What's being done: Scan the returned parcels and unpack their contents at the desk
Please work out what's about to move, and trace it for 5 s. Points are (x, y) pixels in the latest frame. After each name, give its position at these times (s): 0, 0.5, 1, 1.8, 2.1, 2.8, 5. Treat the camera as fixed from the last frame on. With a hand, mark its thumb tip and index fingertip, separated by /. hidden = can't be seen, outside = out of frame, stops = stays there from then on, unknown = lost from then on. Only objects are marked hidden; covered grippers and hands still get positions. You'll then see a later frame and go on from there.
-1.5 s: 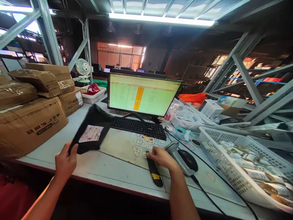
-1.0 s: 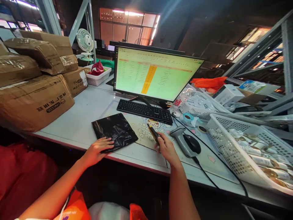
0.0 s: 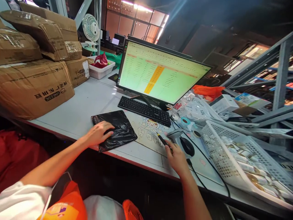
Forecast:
flat black plastic mailer with white label: (115, 130) (115, 130) (112, 132) (100, 144) (99, 139) (98, 144) hidden
flat beige product box: hidden hidden (114, 131) (109, 153) (107, 156) (102, 177) (117, 128)
left hand: (113, 134)/(115, 129) (116, 127)/(115, 129) (118, 138)/(112, 140) (99, 181)/(99, 180) (85, 157)/(92, 151) (86, 137)/(82, 147) (103, 126)/(101, 120)
right hand: (165, 146)/(163, 141) (126, 117)/(124, 113) (108, 119)/(109, 113) (104, 126)/(105, 120) (104, 131)/(104, 125) (104, 143)/(103, 136) unknown

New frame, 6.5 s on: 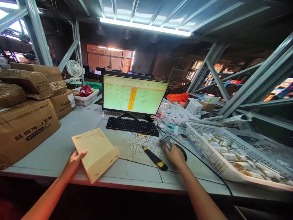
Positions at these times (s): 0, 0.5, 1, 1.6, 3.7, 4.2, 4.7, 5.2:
right hand: (165, 147)/(168, 145) (147, 133)/(146, 127) (152, 129)/(151, 125) (176, 149)/(176, 143) unknown

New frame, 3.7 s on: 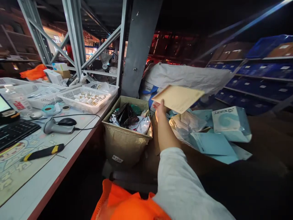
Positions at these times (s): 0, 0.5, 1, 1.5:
flat beige product box: (179, 98) (188, 122) hidden hidden

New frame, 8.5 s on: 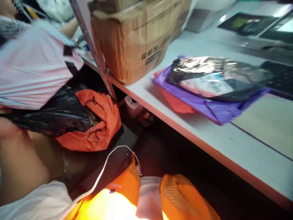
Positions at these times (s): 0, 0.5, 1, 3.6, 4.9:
bulky black plastic parcel: hidden hidden (223, 48) (257, 16) (257, 16)

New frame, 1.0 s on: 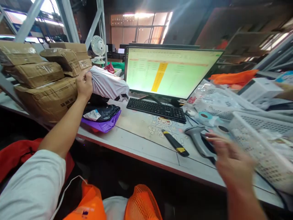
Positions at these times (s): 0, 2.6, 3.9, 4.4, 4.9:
black and yellow utility knife: (175, 143) (175, 143) (175, 143) (169, 138) (180, 112)
grey barcode scanner: (199, 140) (191, 136) hidden (191, 140) (191, 140)
white plastic mailer: (108, 84) hidden (133, 124) (134, 124) (137, 140)
bulky black plastic parcel: (97, 99) (100, 90) stops

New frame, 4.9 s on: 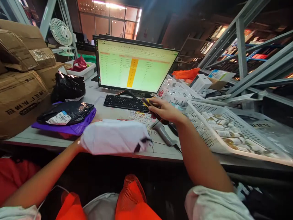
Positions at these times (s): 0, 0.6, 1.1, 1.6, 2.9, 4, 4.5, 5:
black and yellow utility knife: (150, 105) (114, 117) (105, 109) (164, 145) hidden (157, 144) stops
white plastic mailer: (115, 137) (115, 138) (119, 131) (118, 129) (113, 154) hidden outside hidden
brown cardboard beauty box: hidden hidden hidden hidden (114, 137) (112, 121) (113, 129) (111, 127)
left hand: (98, 133)/(99, 134) (90, 128)/(96, 121) (108, 141)/(105, 130) (110, 131)/(105, 128) (86, 152)/(91, 153) (88, 124)/(100, 120) (96, 116)/(103, 125) (94, 114)/(105, 127)
right hand: (148, 108)/(143, 101) (117, 118)/(115, 117) (109, 113)/(109, 110) (163, 142)/(159, 138) (106, 121)/(110, 122) unknown

